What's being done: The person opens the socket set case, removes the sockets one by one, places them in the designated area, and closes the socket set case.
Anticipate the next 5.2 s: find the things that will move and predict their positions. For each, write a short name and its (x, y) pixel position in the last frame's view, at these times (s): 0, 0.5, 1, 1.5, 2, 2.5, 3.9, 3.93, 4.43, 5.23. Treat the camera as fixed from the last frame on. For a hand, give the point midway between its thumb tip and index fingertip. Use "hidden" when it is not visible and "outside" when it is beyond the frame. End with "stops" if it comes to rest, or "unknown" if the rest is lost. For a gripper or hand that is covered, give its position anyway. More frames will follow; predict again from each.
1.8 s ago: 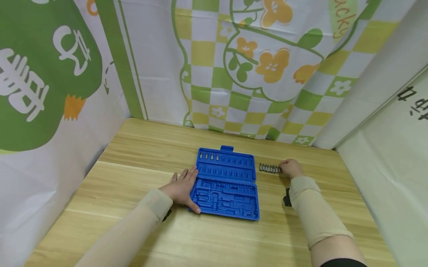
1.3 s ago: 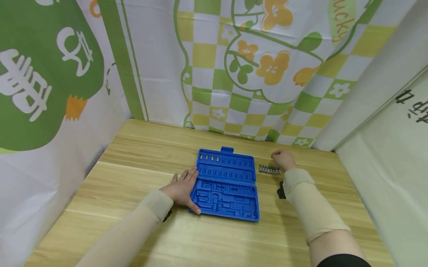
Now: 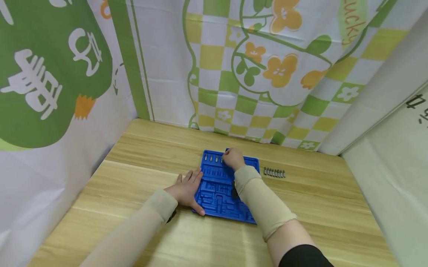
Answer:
small silver bit socket: (222, 160) (222, 161) (222, 160) (223, 159) (242, 159) (263, 161) (287, 175) stops
right hand: (229, 159) (226, 159) (226, 157) (227, 155) (246, 154) (266, 155) (292, 173) (292, 173) (292, 174) (256, 150)

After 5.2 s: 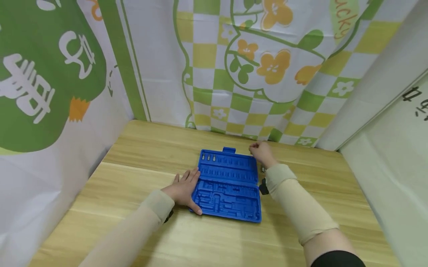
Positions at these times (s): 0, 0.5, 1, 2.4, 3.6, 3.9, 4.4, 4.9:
small silver bit socket: (214, 159) (214, 159) (214, 159) (244, 156) (289, 173) stops
right hand: (253, 148) (225, 152) (220, 156) (246, 151) (291, 167) (291, 169) (290, 169) (289, 156)

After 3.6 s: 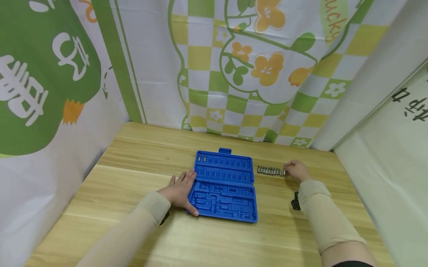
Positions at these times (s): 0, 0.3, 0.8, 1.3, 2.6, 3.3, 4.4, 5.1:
small silver bit socket: (205, 159) (205, 159) (205, 159) (205, 159) (203, 159) (205, 157) (255, 159) (290, 174)
right hand: (286, 167) (286, 169) (286, 169) (284, 157) (207, 157) (209, 152) (259, 153) (291, 169)

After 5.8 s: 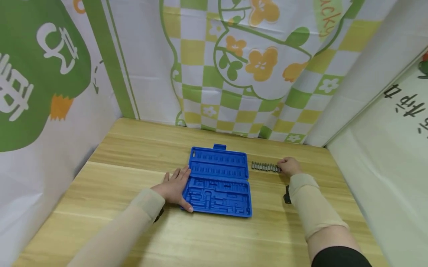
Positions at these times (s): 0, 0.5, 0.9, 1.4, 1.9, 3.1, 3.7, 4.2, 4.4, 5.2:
small silver bit socket: (194, 154) (194, 154) (194, 154) (194, 154) (194, 154) (193, 155) (194, 155) (193, 154) (193, 154) (206, 152)
right hand: (280, 165) (276, 154) (238, 143) (207, 146) (199, 150) (196, 152) (197, 150) (195, 152) (196, 151) (211, 147)

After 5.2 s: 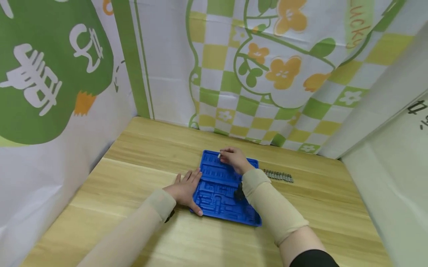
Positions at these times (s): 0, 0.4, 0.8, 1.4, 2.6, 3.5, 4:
small silver bit socket: (219, 156) (242, 156) (267, 159) (297, 175) (296, 180) stops
right hand: (224, 151) (246, 152) (270, 154) (299, 171) (299, 177) (266, 204) (265, 208)

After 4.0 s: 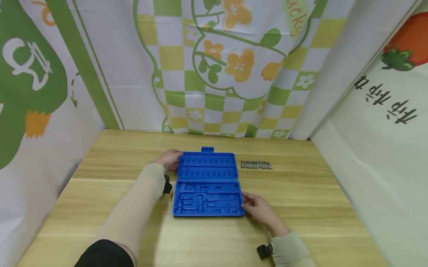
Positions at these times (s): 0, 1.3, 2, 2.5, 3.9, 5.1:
left hand: (185, 151) (181, 173) (187, 201) (193, 201) (197, 194) (197, 195)
right hand: (244, 198) (242, 193) (243, 187) (219, 198) (232, 191) (227, 206)

